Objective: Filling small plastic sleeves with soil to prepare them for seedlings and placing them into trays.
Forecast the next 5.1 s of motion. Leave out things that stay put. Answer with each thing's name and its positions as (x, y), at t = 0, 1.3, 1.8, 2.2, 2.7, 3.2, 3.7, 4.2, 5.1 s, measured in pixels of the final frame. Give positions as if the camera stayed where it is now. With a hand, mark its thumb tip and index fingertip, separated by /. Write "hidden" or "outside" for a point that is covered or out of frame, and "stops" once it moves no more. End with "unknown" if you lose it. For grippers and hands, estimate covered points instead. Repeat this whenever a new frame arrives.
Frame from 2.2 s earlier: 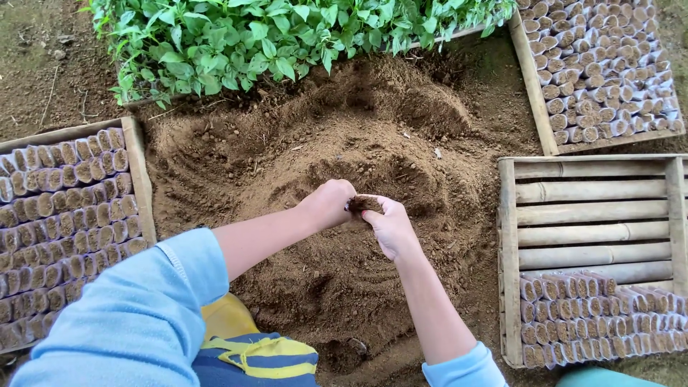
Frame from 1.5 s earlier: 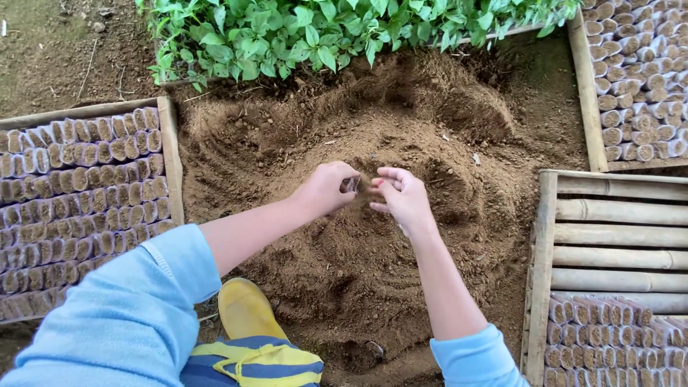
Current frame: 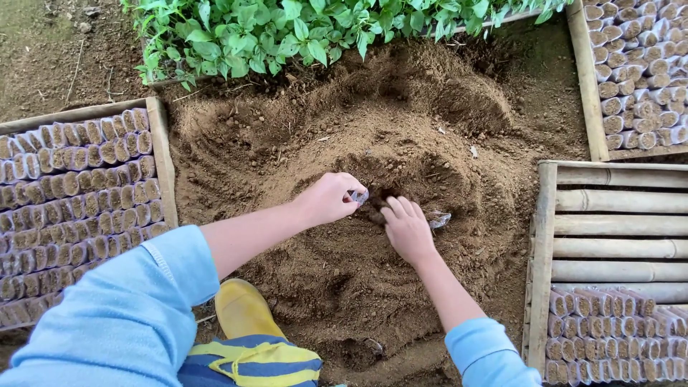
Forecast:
small plastic sleeve with soil: (358, 197) (377, 204) (377, 206) (377, 209) (379, 213) (380, 212) (372, 212) (365, 208) (380, 211)
left hand: (354, 204)/(365, 193) (377, 218)/(382, 205) (369, 214)/(383, 202) (369, 216)/(383, 205) (376, 222)/(382, 215) (375, 225)/(381, 215) (365, 223)/(376, 207) (358, 219)/(371, 203) (379, 227)/(388, 211)
right hand: (387, 226)/(384, 210) (394, 218)/(381, 198) (399, 233)/(396, 221) (370, 246)/(365, 236) (399, 215)/(394, 208) (392, 228)/(387, 208) (388, 222)/(382, 213) (391, 246)/(386, 236) (402, 217)/(401, 196)

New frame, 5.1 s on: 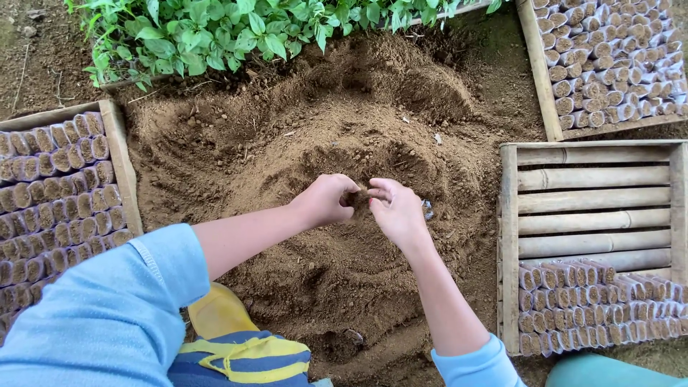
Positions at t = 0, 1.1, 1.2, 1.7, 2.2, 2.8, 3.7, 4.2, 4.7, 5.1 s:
small plastic sleeve with soil: (351, 199) (361, 200) (362, 195) (364, 189) (349, 192) (352, 191) (361, 204) (354, 201) (356, 194) (354, 196)
left hand: (351, 215)/(359, 198) (358, 214)/(371, 190) (358, 213)/(369, 187) (359, 206)/(367, 177) (362, 216)/(362, 197) (359, 214)/(365, 188) (362, 217)/(360, 201) (361, 214)/(368, 196) (362, 212)/(369, 188) (366, 210)/(370, 187)
right hand: (372, 202)/(371, 182) (373, 205)/(379, 178) (372, 202)/(373, 177) (384, 180)/(383, 175) (391, 184)/(396, 170) (345, 240)/(345, 231) (376, 207)/(351, 191) (358, 205)/(365, 177) (356, 196)/(369, 174) (353, 192)/(363, 176)

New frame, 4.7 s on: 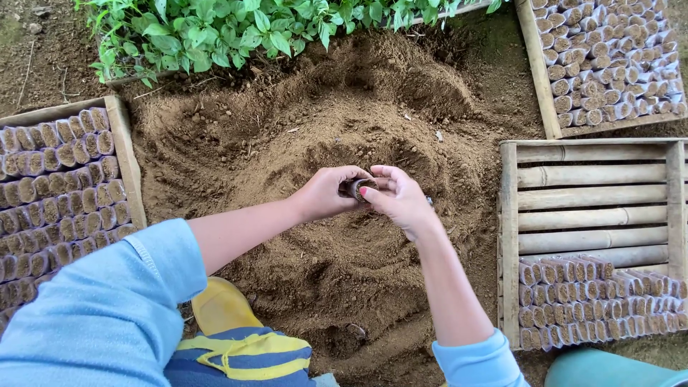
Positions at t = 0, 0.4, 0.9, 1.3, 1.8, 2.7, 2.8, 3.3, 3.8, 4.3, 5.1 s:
small plastic sleeve with soil: (360, 189) (359, 190) (358, 190) (361, 192) (362, 193) (376, 203) (377, 203) (382, 195) (383, 187) (383, 195) (385, 198)
left hand: (366, 206)/(373, 183) (370, 205)/(374, 182) (368, 204)/(373, 182) (365, 204)/(374, 181) (367, 206)/(377, 181) (361, 193)/(372, 199) (361, 192)/(371, 198) (363, 194)/(369, 198) (372, 190)/(388, 181) (370, 185)/(376, 189) (374, 195)/(378, 198)
right hand: (360, 190)/(372, 170) (358, 187)/(367, 171) (357, 186)/(362, 172) (357, 190)/(361, 176) (361, 190)/(361, 175) (375, 201)/(368, 186) (375, 201)/(369, 185) (380, 196)/(380, 176) (386, 184)/(377, 178) (384, 194)/(370, 186) (374, 199)/(370, 178)

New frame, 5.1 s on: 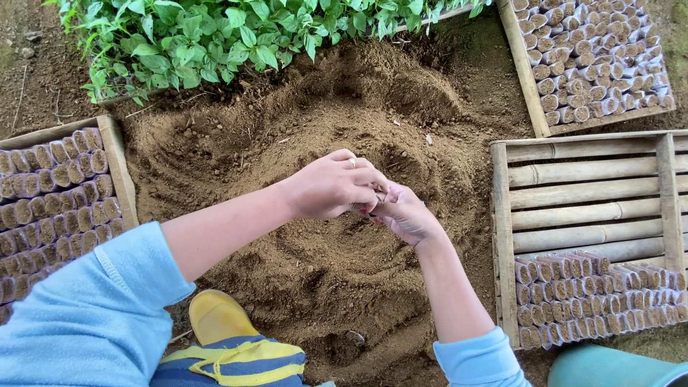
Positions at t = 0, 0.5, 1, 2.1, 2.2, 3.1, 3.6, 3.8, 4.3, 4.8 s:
small plastic sleeve with soil: (374, 204) (361, 197) (361, 197) (365, 201) (364, 203) (367, 203) (367, 203) (367, 203) (370, 200) (380, 199)
left hand: (363, 201)/(366, 204) (369, 220)/(366, 198) (373, 219)/(374, 193) (377, 226)/(373, 201) (376, 226)/(371, 204) (371, 223)/(366, 200) (381, 226)/(370, 205) (385, 229)/(373, 207) (393, 229)/(392, 211) (382, 219)/(387, 198)
right hand: (364, 205)/(359, 185) (370, 203)/(362, 173) (370, 197)/(365, 172) (365, 197)/(366, 177) (363, 198)/(364, 177) (359, 199)/(363, 175) (364, 198)/(368, 173) (366, 200)/(372, 174) (376, 201)/(382, 174) (388, 191)/(388, 164)

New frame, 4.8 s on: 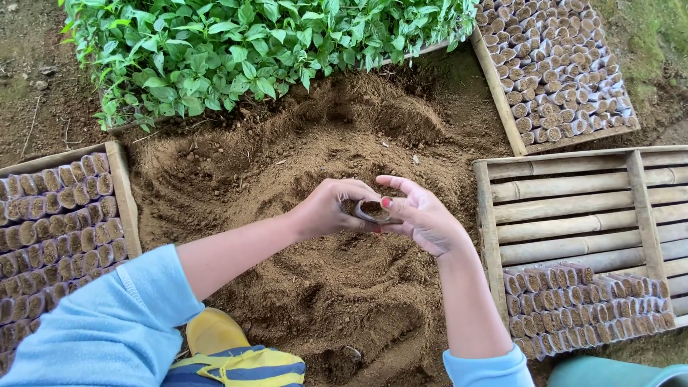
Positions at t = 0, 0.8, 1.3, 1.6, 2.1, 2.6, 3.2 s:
small plastic sleeve with soil: (373, 212) (339, 204) (343, 205) (350, 211) (350, 215) stops
left hand: (375, 231)/(379, 210) (344, 223)/(351, 197) (349, 225)/(354, 199) (355, 232)/(360, 207) (359, 234)/(364, 211) stops
right hand: (379, 203)/(379, 181) (347, 242)/(343, 241) (365, 244)/(362, 242) (387, 203)/(385, 196) (358, 260)/(356, 257) (383, 209)/(372, 198) (364, 202)/(367, 180)

